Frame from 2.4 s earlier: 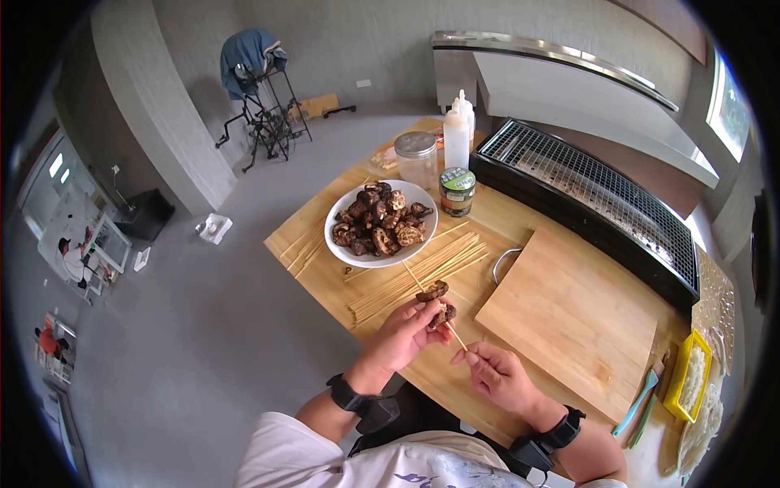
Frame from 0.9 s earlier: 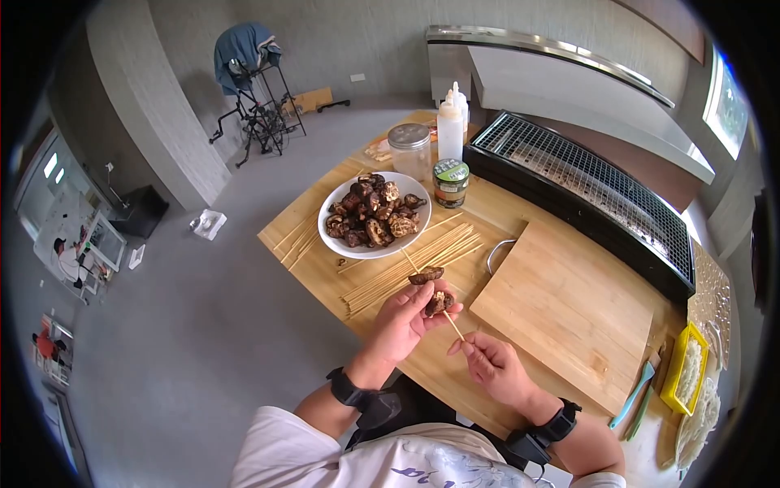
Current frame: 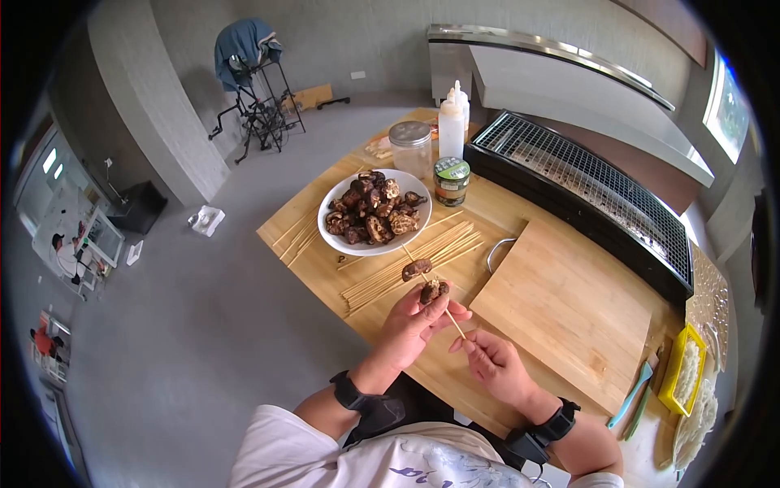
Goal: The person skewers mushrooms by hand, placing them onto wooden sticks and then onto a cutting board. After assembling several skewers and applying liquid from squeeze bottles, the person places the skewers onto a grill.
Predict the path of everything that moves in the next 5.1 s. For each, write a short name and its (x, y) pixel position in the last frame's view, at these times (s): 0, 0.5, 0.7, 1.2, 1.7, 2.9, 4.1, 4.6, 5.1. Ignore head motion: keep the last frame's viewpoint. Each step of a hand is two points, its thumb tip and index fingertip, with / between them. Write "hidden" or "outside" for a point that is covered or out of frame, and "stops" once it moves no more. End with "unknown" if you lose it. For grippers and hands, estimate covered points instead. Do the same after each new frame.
wooden skewer: (444, 307) (447, 296) (445, 296) (431, 320) (447, 297) (569, 316) stops
wooden skewer: hidden hidden hidden hidden hidden hidden (422, 262) (530, 305) (441, 319)
brown mushroom: (434, 292) (436, 276) (435, 276) (417, 279) (440, 250) (580, 273) stops
brown mushroom: (417, 268) (425, 261) (425, 260) (406, 264) (430, 235) (578, 259) stops
left hand: (439, 297)/(452, 283) (415, 305)/(433, 300) (406, 297)/(419, 291) (432, 295)/(448, 306) (429, 309)/(446, 309) (396, 314)/(399, 301) (374, 306)/(367, 307) (451, 361)/(446, 352) (366, 236)/(376, 228)
right hand: (466, 345)/(454, 353) (469, 340)/(456, 349) (468, 340)/(454, 347) (457, 352)/(444, 360) (467, 341)/(454, 352) (561, 356)/(552, 368) (459, 360)/(444, 364) (501, 332)/(480, 337) (467, 355)/(454, 369)

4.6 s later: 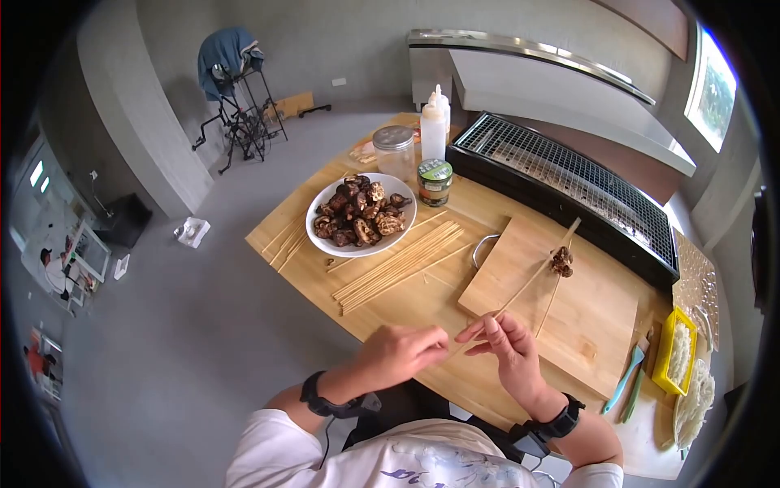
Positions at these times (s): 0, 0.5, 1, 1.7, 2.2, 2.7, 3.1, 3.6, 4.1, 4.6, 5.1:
wooden skewer: (517, 294) (432, 314) (423, 313) (424, 317) (423, 317) (431, 312) (433, 311) (430, 310) stops
brown mushroom: hidden (371, 235) (368, 253) (383, 271) (394, 286) (411, 289) (412, 285) (410, 286) stops
small brown mushroom: hidden hidden hidden hidden hidden hidden (366, 205) (356, 236) (377, 255) (383, 261) (385, 267)
left hand: (444, 353)/(439, 344) (354, 238)/(364, 229) (357, 254)/(361, 246) (373, 284)/(374, 272) (385, 299)/(388, 286) (399, 301)/(400, 286) (374, 215)/(370, 202) (355, 222)/(354, 222) (367, 252)/(369, 251) (376, 270)/(372, 262) (383, 280)/(376, 268)
right hand: (491, 321)/(471, 328) (460, 346)/(448, 361) (456, 351)/(445, 365) (454, 357)/(443, 365) (458, 360)/(446, 361) (458, 351)/(449, 356) (459, 346)/(448, 355) (458, 349)/(447, 356) stops

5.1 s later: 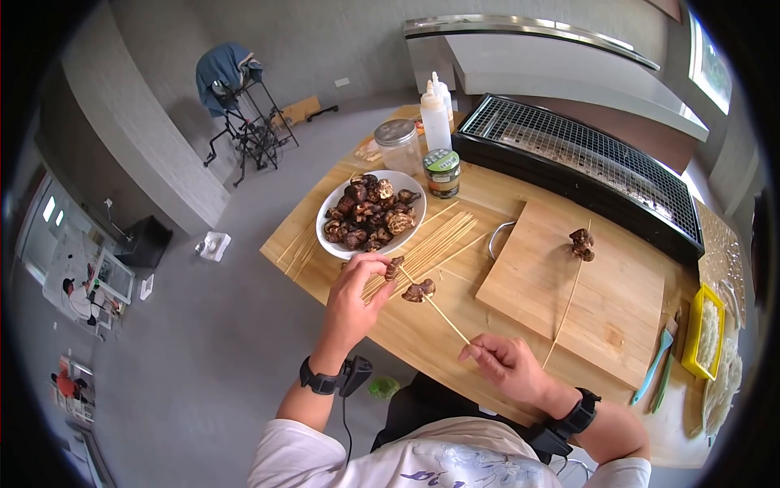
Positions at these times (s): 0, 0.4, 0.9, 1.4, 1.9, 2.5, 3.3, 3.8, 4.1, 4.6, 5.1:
brown mushroom: (419, 290) (417, 294) (420, 288) (419, 291) (419, 290) (420, 290) (416, 292) (410, 299) stops
small brown mushroom: (394, 268) (403, 282) (407, 277) (406, 281) (406, 280) (406, 280) (402, 281) (398, 288) stops
dark brown mushroom: hidden hidden hidden hidden hidden (376, 221) (375, 256) (377, 264) (381, 264) (386, 274) (385, 273)
left hand: (393, 282)/(385, 271) (396, 297)/(393, 282) (359, 229)/(356, 216) (386, 216)/(389, 208) (388, 232)/(393, 214) (378, 230)/(379, 209) (353, 252)/(377, 258) (356, 262)/(381, 263) (359, 261)/(379, 265) (373, 275)/(378, 281) (388, 285)/(382, 276)

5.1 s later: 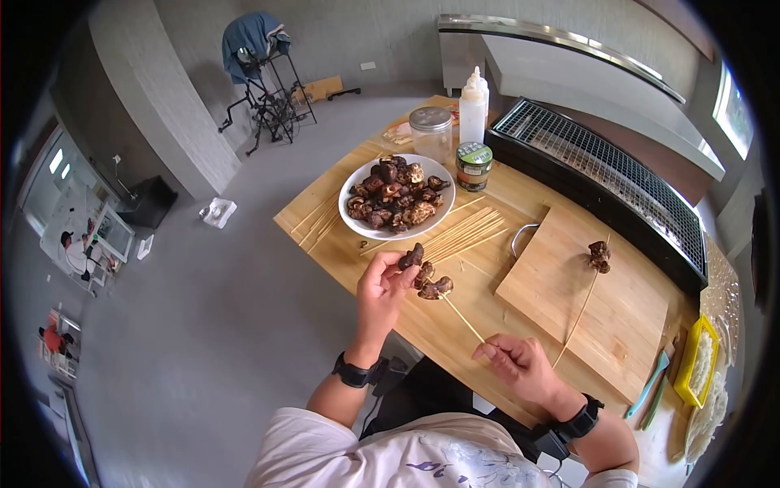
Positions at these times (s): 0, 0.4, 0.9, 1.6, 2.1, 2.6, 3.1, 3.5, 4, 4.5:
wooden skewer: (457, 311) (459, 312) (540, 259) (620, 325) stops
wooden skewer: hidden hidden hidden hidden hidden hidden (448, 244) (558, 284) (497, 313) (479, 304)
brown mushroom: (435, 288) (437, 287) (520, 206) (624, 283) (617, 279) (629, 282) stops
small brown mushroom: (424, 274) (432, 272) (517, 194) (624, 274) (618, 272) (627, 276) stops
dark brown mushroom: (412, 256) (420, 262) (522, 173) (631, 263) (618, 261) (639, 263) stops
left hand: (415, 269)/(409, 258) (420, 276)/(414, 262) (420, 280)/(420, 276) (440, 295)/(440, 289) (430, 290)/(431, 278) (416, 279)/(413, 276) (433, 295)/(430, 289) (489, 332)/(491, 321) (404, 231)/(405, 218) (399, 223)/(406, 209)
right hand: (489, 352)/(479, 357) (489, 352)/(480, 356) (553, 303)/(529, 314) (617, 335)/(607, 346) (606, 334)/(606, 352) (539, 359)/(548, 365) (499, 347)/(497, 341) (543, 304)/(518, 312) (510, 337)/(493, 358) (502, 343)/(488, 362)

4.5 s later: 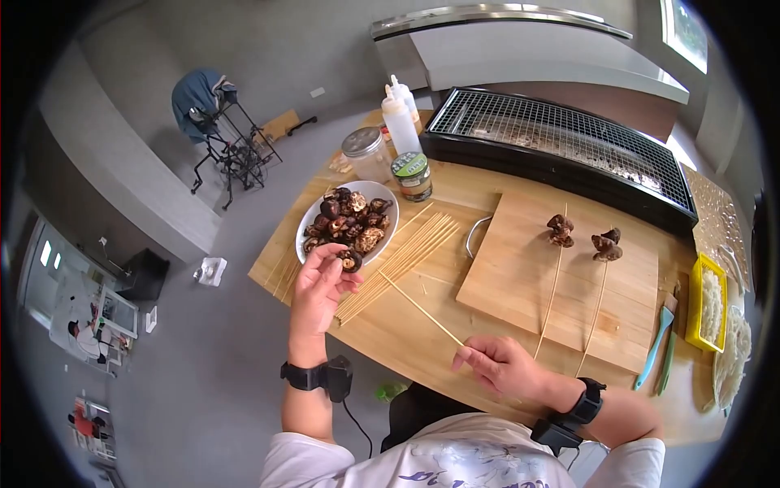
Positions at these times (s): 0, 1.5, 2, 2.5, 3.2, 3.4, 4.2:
small dark mushroom: (350, 260) (365, 284) (396, 298) (404, 304) (402, 307) (403, 307) hidden
dark brown mushroom: hidden hidden hidden (325, 257) (330, 254) (331, 252) (361, 278)
left hand: (336, 262)/(342, 245) (367, 294)/(361, 278) (394, 312)/(390, 294) (397, 317)/(396, 299) (336, 257)/(325, 247) (332, 261)/(323, 248) (364, 288)/(359, 272)

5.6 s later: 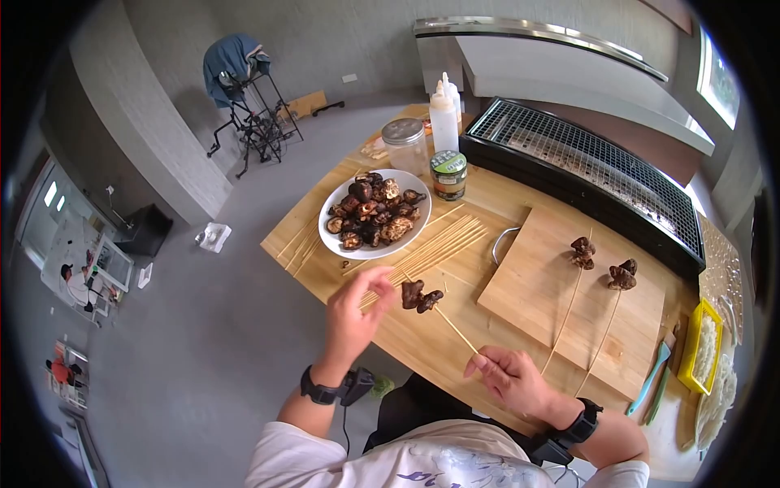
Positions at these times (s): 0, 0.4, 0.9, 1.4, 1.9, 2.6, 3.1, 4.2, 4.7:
brown mushroom: (351, 240) (354, 238) (348, 236) (388, 262) (397, 269) (397, 271) stops
left hand: (392, 288)/(385, 269) (364, 245)/(364, 233) (348, 245)/(347, 234) (380, 263)/(386, 254) (389, 269)/(392, 262) (390, 273)/(392, 266) stops

